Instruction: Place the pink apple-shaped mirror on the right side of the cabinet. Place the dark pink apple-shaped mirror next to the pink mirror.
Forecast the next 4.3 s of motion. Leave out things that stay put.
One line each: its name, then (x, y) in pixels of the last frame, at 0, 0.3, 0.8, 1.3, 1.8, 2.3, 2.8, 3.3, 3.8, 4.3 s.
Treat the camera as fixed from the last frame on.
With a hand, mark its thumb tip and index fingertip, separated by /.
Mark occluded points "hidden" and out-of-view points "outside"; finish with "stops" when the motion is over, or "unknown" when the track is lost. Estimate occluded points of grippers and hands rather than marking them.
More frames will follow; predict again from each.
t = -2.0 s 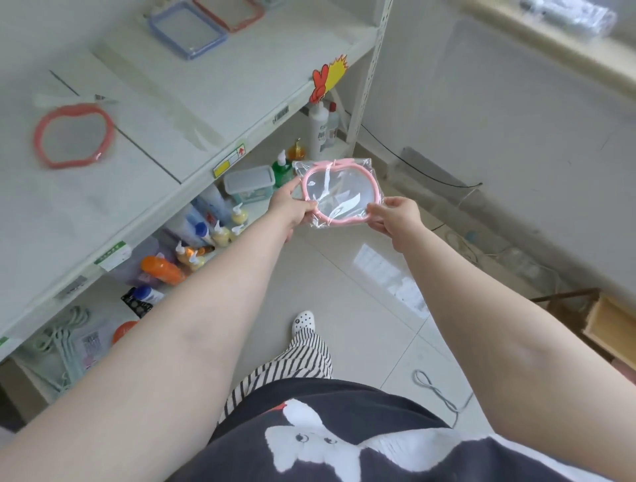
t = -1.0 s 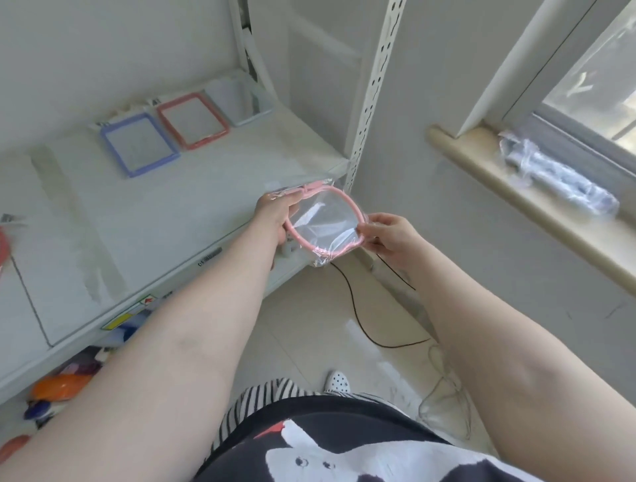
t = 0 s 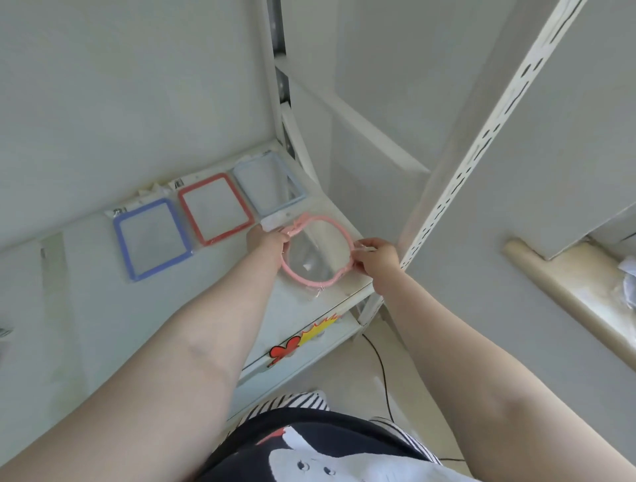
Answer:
left hand: (284, 240)/(272, 232) (286, 230)/(266, 224) (289, 230)/(270, 225) (285, 229)/(256, 225) (283, 242)/(259, 233) (279, 410)/(267, 370) outside outside outside outside
right hand: (354, 258)/(353, 246) (352, 252)/(352, 245) (349, 254)/(355, 249) (349, 253)/(359, 252) (344, 257)/(354, 242) (322, 394)/(313, 362) outside outside outside outside

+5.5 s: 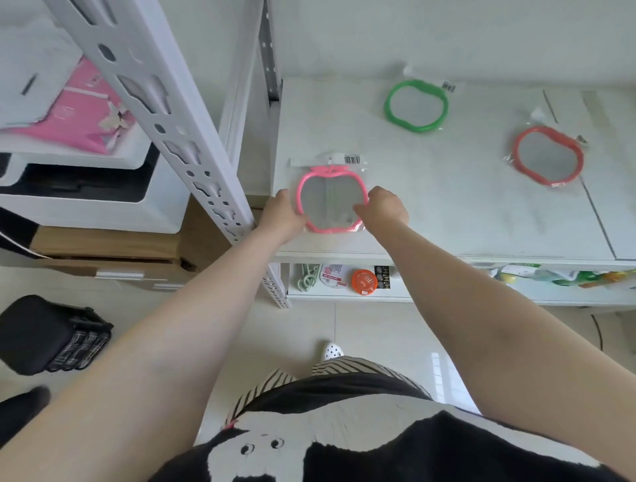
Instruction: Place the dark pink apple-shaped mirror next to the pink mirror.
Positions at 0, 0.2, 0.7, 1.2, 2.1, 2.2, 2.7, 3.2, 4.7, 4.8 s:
dark pink apple-shaped mirror: (332, 200) (334, 201) (351, 201) (410, 283) (616, 404) (630, 399) outside outside outside outside
left hand: (303, 216)/(287, 198) (310, 210)/(299, 199) (320, 205)/(319, 189) (386, 250)/(382, 248) (616, 370)/(589, 360) (634, 363)/(606, 353) outside outside outside outside
right hand: (360, 205)/(369, 203) (359, 211)/(379, 200) (378, 222)/(386, 215) (441, 317)/(450, 306) outside outside outside outside outside outside

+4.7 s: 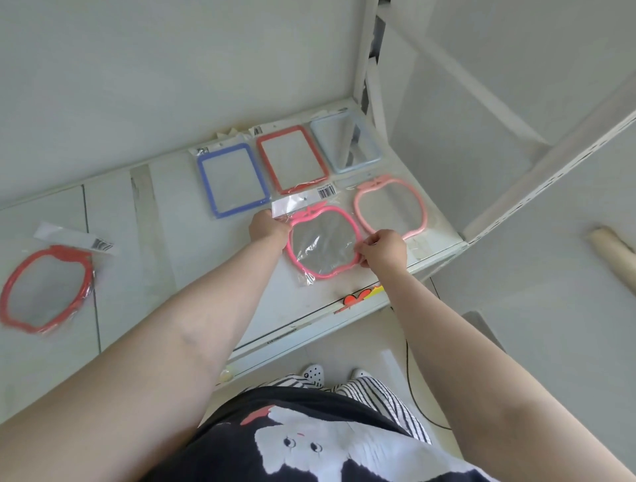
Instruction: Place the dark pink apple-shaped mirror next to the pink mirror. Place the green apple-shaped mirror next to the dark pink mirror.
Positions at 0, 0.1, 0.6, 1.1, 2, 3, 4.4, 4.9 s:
dark pink apple-shaped mirror: (324, 241) (323, 241) (322, 241) (320, 240) (322, 237) (325, 228) stops
left hand: (291, 223)/(283, 220) (292, 222)/(284, 220) (342, 233)/(323, 196) (348, 245)/(324, 205) (346, 238)/(337, 208) (210, 415)/(210, 375) outside outside
right hand: (362, 252)/(367, 248) (359, 250)/(366, 248) (385, 223)/(394, 219) (379, 232)/(390, 213) (388, 224)/(397, 207) (288, 377)/(282, 347) outside outside

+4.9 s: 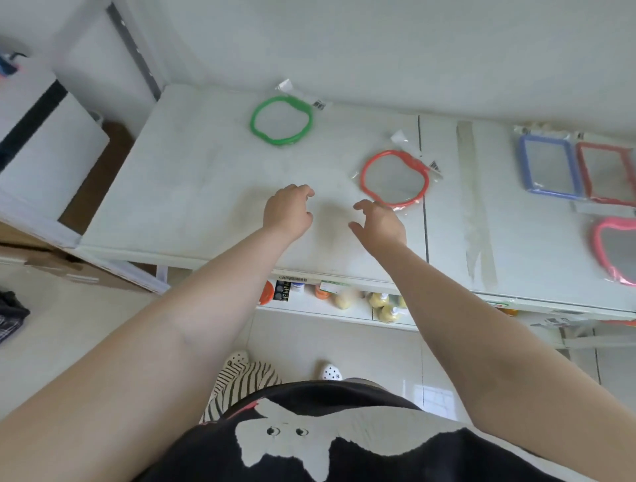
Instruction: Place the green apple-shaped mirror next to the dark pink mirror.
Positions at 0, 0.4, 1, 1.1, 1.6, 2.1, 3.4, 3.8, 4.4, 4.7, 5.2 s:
green apple-shaped mirror: (281, 120) (281, 120) (281, 120) (281, 120) (271, 123) (265, 156) (392, 396) (492, 409) (559, 290) (564, 261) (560, 248)
left hand: (302, 209)/(309, 189) (257, 168)/(266, 153) (238, 135)/(233, 118) (248, 131)/(236, 116) (249, 131)/(240, 126) (243, 176)/(243, 166) (365, 361)/(368, 361) (467, 371)/(476, 376) (536, 256)/(545, 257) (538, 232)/(545, 232) (539, 219)/(533, 218)
right hand: (354, 220)/(358, 204) (306, 180)/(314, 167) (292, 144)/(308, 142) (292, 141)/(310, 145) (282, 137)/(299, 136) (287, 178)/(305, 158) (414, 449)/(429, 445) (523, 465)/(541, 458) (593, 329)/(603, 329) (602, 294)/(602, 293) (601, 274)/(611, 276)

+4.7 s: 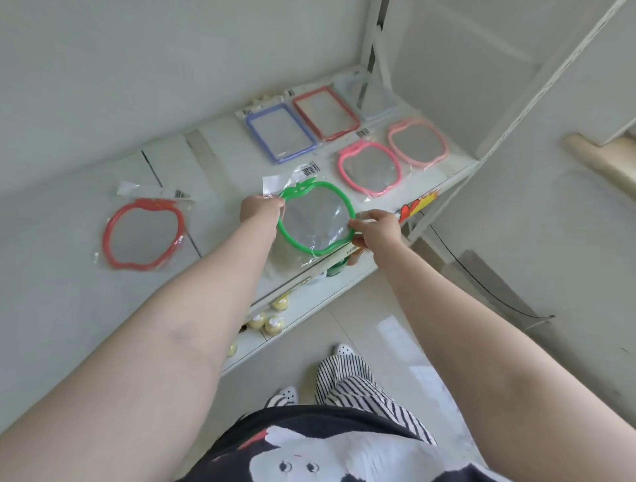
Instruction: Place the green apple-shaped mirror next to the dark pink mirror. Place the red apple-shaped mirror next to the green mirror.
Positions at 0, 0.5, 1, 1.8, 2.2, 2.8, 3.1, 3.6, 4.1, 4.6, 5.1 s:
green apple-shaped mirror: (316, 217) (321, 198) (320, 196) stops
left hand: (283, 206)/(282, 205) (288, 188)/(286, 189) (286, 186)/(282, 188) (339, 200)/(303, 172) (339, 199)/(304, 171) (289, 196)/(275, 179) (217, 218)/(202, 202) (123, 282)/(117, 265) (104, 327)/(93, 305) (91, 274)/(73, 256) (107, 263)/(110, 265)
right hand: (351, 226)/(354, 223) (354, 203)/(359, 201) (348, 200)/(359, 198) (363, 188)/(372, 178) (364, 187)/(374, 179) (320, 187)/(321, 172) (262, 202)/(265, 188) (186, 267)/(197, 252) (175, 304)/(187, 286) (157, 261)/(183, 251) (165, 254)/(175, 261)

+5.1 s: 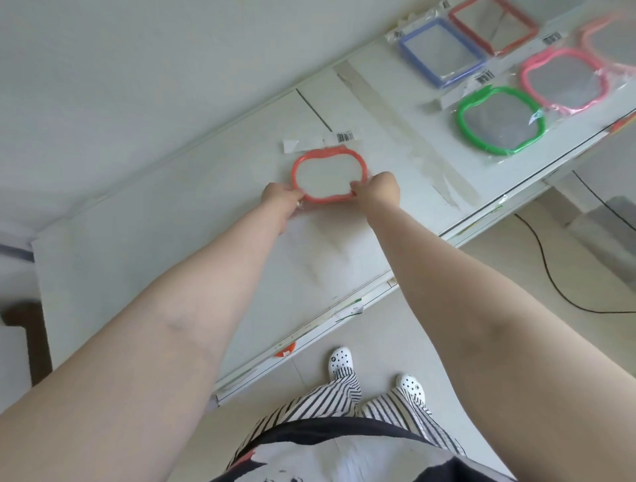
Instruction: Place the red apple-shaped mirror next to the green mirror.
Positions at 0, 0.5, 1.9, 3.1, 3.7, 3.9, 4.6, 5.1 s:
red apple-shaped mirror: (329, 175) (409, 185) (531, 216) (439, 161) (436, 164) (436, 163) (440, 161) (438, 157)
left hand: (301, 194)/(305, 195) (381, 190)/(376, 186) (484, 207)/(488, 200) (399, 155)/(393, 150) (465, 159)/(438, 124) (463, 161)/(439, 123) (467, 154)/(442, 123) (516, 92)/(496, 72)
right hand: (355, 183)/(365, 189) (446, 210)/(452, 202) (593, 228)/(620, 232) (481, 159)/(493, 161) (493, 145)/(500, 152) (500, 145)/(508, 125) (495, 144)/(501, 127) (564, 84)/(573, 61)

